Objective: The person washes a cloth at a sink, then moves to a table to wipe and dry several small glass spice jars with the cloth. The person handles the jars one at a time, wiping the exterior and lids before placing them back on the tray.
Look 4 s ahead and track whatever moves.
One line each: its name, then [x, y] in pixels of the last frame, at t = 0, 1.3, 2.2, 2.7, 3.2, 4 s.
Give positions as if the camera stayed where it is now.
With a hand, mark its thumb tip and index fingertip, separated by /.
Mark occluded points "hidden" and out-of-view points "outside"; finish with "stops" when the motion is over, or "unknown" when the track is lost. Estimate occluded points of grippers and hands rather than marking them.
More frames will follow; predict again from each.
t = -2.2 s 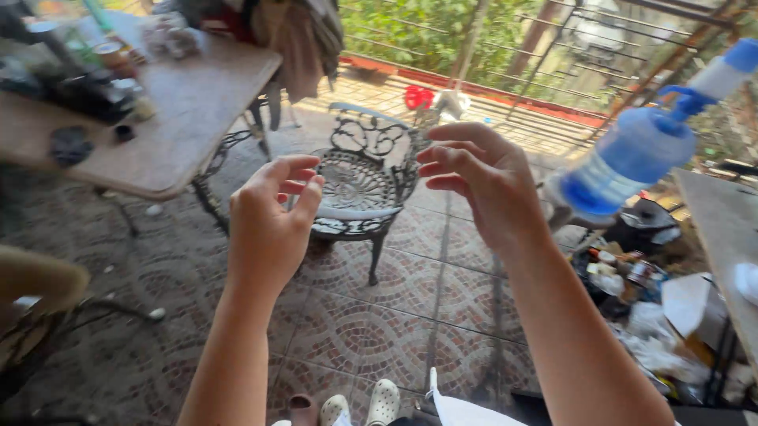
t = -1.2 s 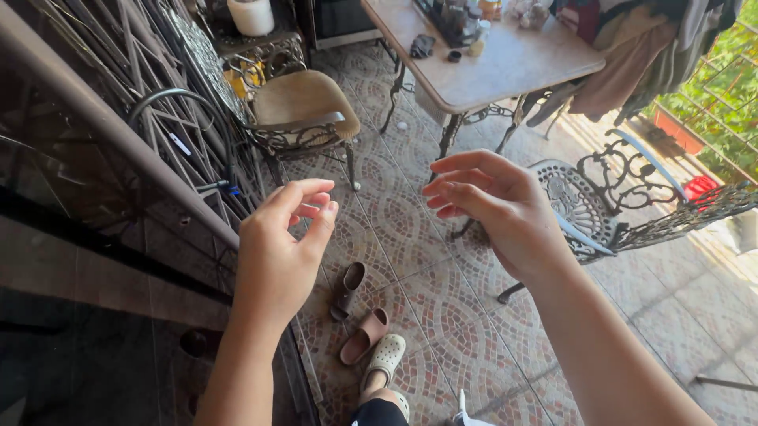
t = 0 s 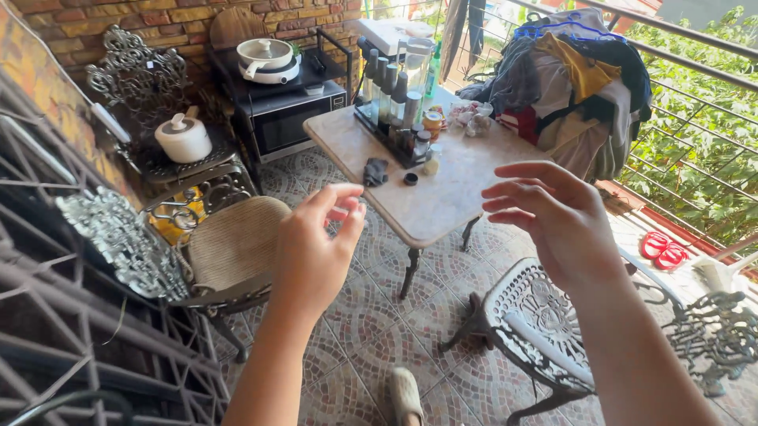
small glass jar of brown spice: hidden [393, 132] [393, 132] [397, 150] [392, 130] [381, 146]
left hand: [361, 209]/[359, 190] [352, 91]/[354, 89] [388, 122]/[393, 121] [401, 163]/[405, 145] [394, 145]/[407, 134] [379, 156]/[396, 157]
right hand: [518, 189]/[503, 173] [434, 98]/[432, 98] [404, 138]/[414, 136] [404, 144]/[429, 140] [395, 116]/[416, 126] [381, 116]/[396, 115]

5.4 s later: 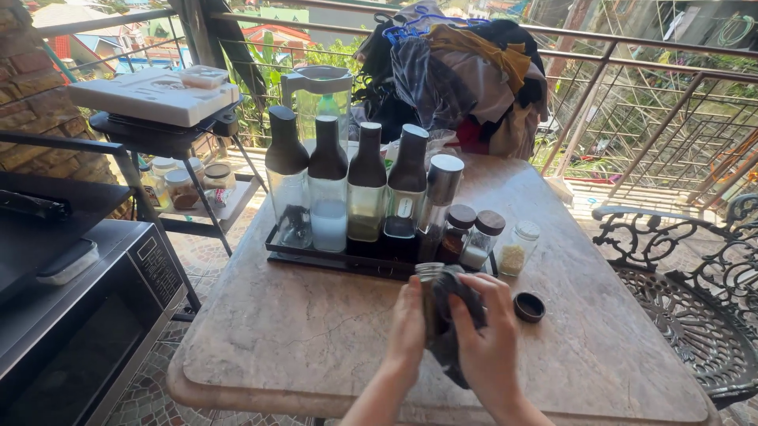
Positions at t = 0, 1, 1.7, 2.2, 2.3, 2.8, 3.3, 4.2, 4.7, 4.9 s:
dark gray cloth: [452, 322] [429, 313] [430, 313] [420, 280] [420, 274] [420, 346] [432, 316] [419, 347] [417, 360] [430, 340]
small glass jar of brown spice: [430, 302] [410, 284] [408, 286] [399, 273] [399, 273] [411, 286] [413, 288] [412, 281] [408, 271] [404, 264]
left hand: [409, 278]/[432, 282] [398, 274]/[416, 279] [411, 279]/[416, 284] [402, 270]/[411, 270] [399, 270]/[411, 270] [390, 265]/[411, 271] [389, 273]/[395, 283] [401, 264]/[416, 268] [403, 247]/[417, 256] [403, 242]/[411, 244]
right hand: [456, 300]/[463, 282] [435, 267]/[433, 262] [444, 275]/[431, 278] [418, 288]/[427, 264] [419, 274]/[423, 263] [436, 275]/[409, 283] [441, 291]/[438, 290] [442, 275]/[413, 291] [440, 287]/[415, 318] [454, 287]/[429, 309]

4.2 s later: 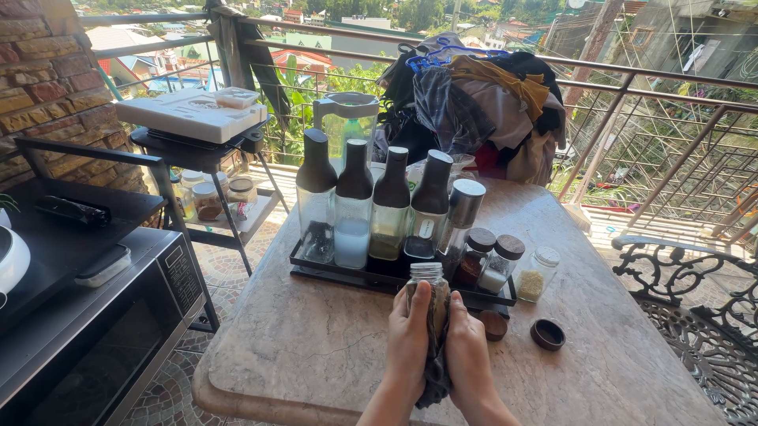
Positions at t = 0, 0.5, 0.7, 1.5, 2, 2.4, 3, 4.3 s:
dark gray cloth: [435, 369] [431, 383] [446, 363] [452, 382] [496, 350] [483, 327] [463, 344] [491, 374]
small glass jar of brown spice: [430, 302] [427, 291] [425, 284] [460, 296] [437, 319] [440, 316] [442, 305] [596, 282]
left hand: [419, 284]/[433, 289] [423, 267]/[435, 276] [423, 262]/[428, 264] [480, 318]/[438, 277] [460, 343]/[422, 296] [459, 337]/[427, 301] [454, 309]/[437, 299] [561, 298]/[557, 234]
right hand: [459, 298]/[429, 312] [456, 310]/[429, 340] [470, 310]/[444, 332] [459, 330]/[438, 334] [518, 306]/[499, 296] [505, 288]/[489, 284] [480, 306]/[461, 299] [576, 311]/[570, 279]

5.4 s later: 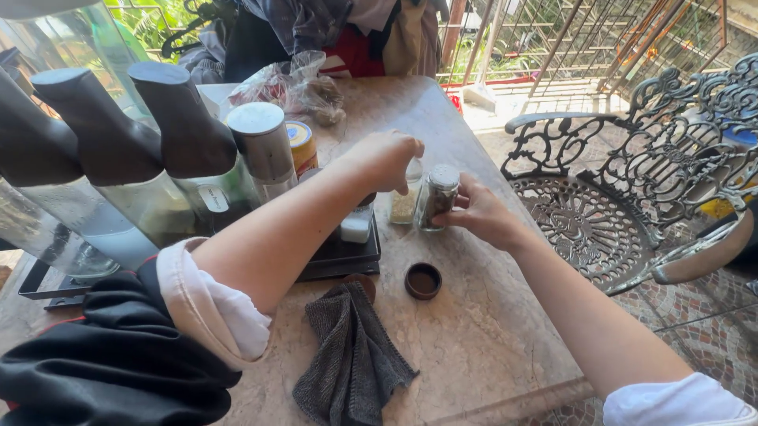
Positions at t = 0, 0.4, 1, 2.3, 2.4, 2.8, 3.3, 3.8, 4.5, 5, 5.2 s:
dark gray cloth: [349, 355] [349, 355] [349, 355] [404, 337] [331, 369] [337, 346] [351, 333] [348, 386] [359, 308] [280, 294] [265, 313]
round dark wooden lid: [423, 282] [423, 282] [420, 286] [341, 295] [321, 307] [325, 317] [324, 311] [327, 333] [275, 310] [278, 303] [280, 301]
left hand: [404, 194]/[425, 150] [404, 184]/[427, 138] [394, 294]/[385, 268] [378, 287]/[377, 244] [372, 291]/[372, 244] [364, 296]/[379, 263] [361, 290]/[377, 261] [369, 328]/[364, 273] [337, 291]/[320, 246] [297, 246]/[328, 254] [297, 242]/[322, 252]
right hand: [424, 220]/[423, 176] [435, 221]/[444, 168] [432, 294]/[429, 259] [445, 289]/[443, 234] [399, 284]/[397, 236] [404, 249]/[379, 237] [397, 219]/[366, 235] [386, 258]/[357, 268] [402, 250]/[392, 244] [316, 299]/[306, 268] [303, 326]/[286, 301]

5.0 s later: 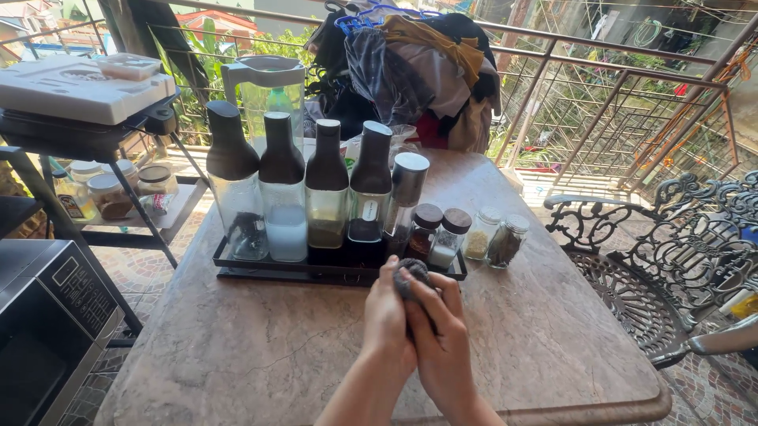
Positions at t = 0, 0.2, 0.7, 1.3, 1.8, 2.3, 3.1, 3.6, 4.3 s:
dark gray cloth: [410, 282] [400, 293] [417, 307] [400, 285] [417, 336] [442, 369] [442, 369] [453, 316] [393, 281]
round dark wooden lid: hidden hidden hidden hidden [436, 302] [428, 300] [414, 296] [389, 295] hidden
round dark wooden lid: [405, 290] [405, 289] [405, 286] [390, 282] [378, 278] [450, 289] [506, 288] stops
left hand: [389, 263]/[410, 275] [384, 262]/[404, 273] [398, 260]/[415, 270] [384, 261]/[400, 250] [367, 251]/[376, 258] [446, 251]/[426, 258] [422, 314]/[406, 279] [393, 282]/[386, 266] [385, 257]/[414, 261]
right hand: [412, 303]/[405, 277] [400, 323]/[392, 299] [428, 327]/[426, 308] [409, 294]/[403, 279] [423, 332]/[426, 323] [454, 292]/[447, 266] [448, 344]/[448, 335] [446, 291]/[447, 278] [396, 286]/[392, 271]

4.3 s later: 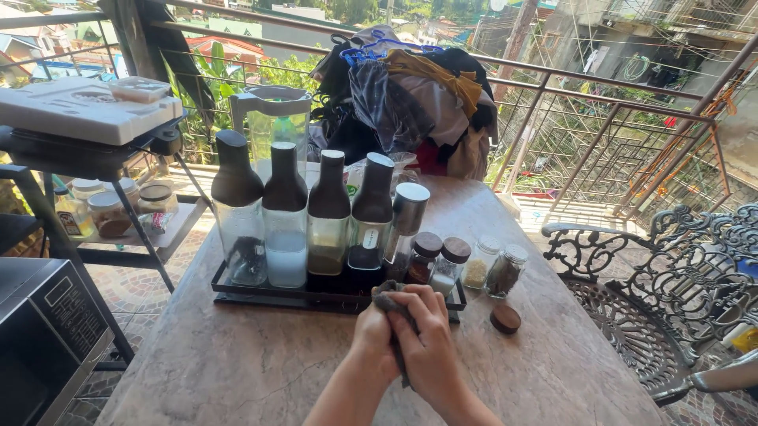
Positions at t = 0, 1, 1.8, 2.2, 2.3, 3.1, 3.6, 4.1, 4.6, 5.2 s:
dark gray cloth: [392, 310] [404, 302] [410, 324] [428, 351] [424, 359] [422, 333] [453, 388] stops
round dark wooden lid: hidden hidden hidden [390, 301] [404, 310] [438, 306] [458, 304] [480, 317] [501, 330] [507, 330]
round dark wooden lid: [506, 318] [506, 318] [506, 318] [506, 318] [506, 318] [506, 318] [500, 317] [531, 332] stops
left hand: [384, 284]/[412, 288] [413, 306]/[399, 297] [381, 283]/[401, 273] [382, 273]/[398, 264] [390, 281]/[411, 271] [410, 280]/[427, 293] [476, 321]/[445, 287] [507, 324]/[514, 296] [509, 352]/[507, 310] [473, 331]/[473, 297]
right hand: [394, 315]/[390, 299] [411, 307]/[393, 301] [419, 299]/[412, 297] [430, 313]/[417, 310] [443, 308]/[428, 301] [424, 330]/[418, 306] [491, 320]/[504, 305] [526, 342]/[526, 304] [533, 352]/[523, 318] [493, 282]/[492, 259]

